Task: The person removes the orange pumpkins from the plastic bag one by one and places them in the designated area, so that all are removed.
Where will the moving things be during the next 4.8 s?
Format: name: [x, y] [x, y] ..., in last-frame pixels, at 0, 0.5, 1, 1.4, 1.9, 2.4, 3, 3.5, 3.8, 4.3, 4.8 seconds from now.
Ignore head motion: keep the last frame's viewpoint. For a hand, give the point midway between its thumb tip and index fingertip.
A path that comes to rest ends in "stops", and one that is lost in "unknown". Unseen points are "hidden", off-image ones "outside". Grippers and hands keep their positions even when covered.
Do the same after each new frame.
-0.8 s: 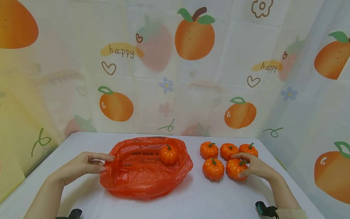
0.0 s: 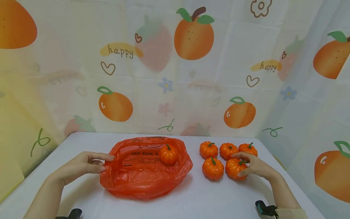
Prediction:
right hand: [231, 165] [230, 160] [228, 152] [222, 143] [206, 134] [186, 128] [164, 130] [159, 138] [160, 141] [161, 145] [160, 149]

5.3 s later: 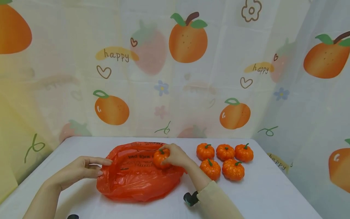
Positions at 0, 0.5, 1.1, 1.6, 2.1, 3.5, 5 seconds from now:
small orange pumpkin: [162, 159] [162, 159] [161, 159] [159, 153] [166, 144] [220, 142] [253, 166]
right hand: [157, 157] [157, 158] [156, 159] [154, 153] [162, 142] [216, 140] [250, 165]

